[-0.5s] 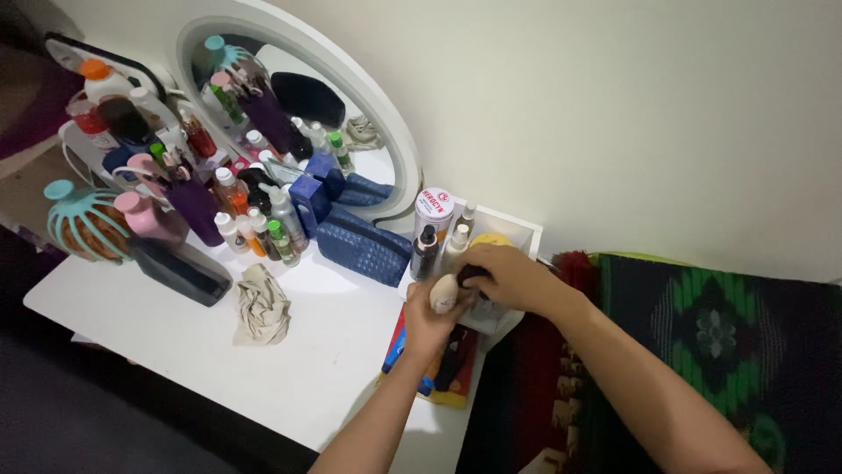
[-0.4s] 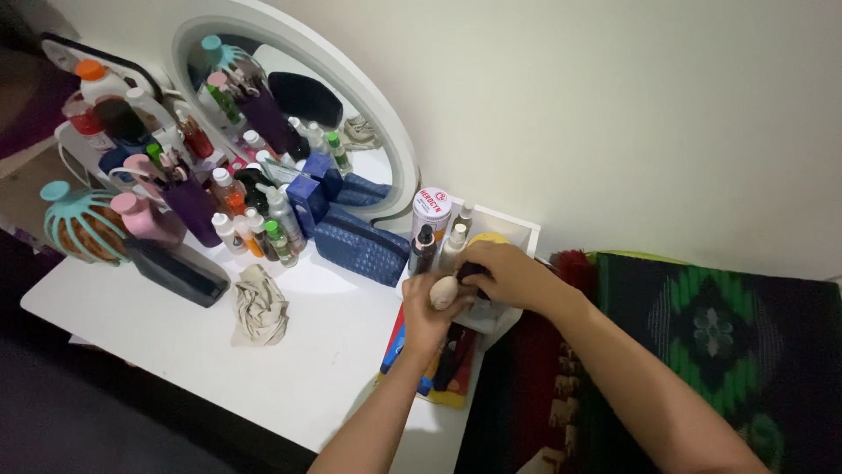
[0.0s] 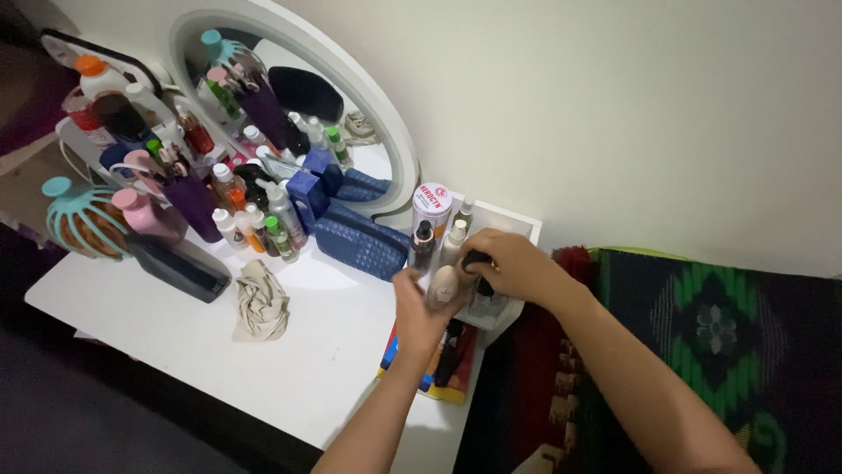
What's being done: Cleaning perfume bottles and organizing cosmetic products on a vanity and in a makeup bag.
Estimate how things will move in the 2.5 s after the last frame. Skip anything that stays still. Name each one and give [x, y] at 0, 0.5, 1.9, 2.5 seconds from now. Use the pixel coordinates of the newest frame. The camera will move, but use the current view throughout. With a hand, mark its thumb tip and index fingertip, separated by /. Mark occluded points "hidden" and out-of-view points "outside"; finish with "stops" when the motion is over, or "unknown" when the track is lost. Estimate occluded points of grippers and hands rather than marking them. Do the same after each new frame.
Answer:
beige foundation bottle with black cap: [468, 267] [494, 234] [295, 263] [153, 190]
beige oval cosmetic bottle: [443, 286] [442, 277] [450, 268] hidden
left hand: [467, 300]/[421, 273] [465, 304]/[419, 250] [298, 428]/[274, 401] outside/[212, 460]
right hand: [472, 271]/[466, 255] [504, 233]/[501, 215] [292, 260]/[292, 246] [144, 180]/[145, 158]

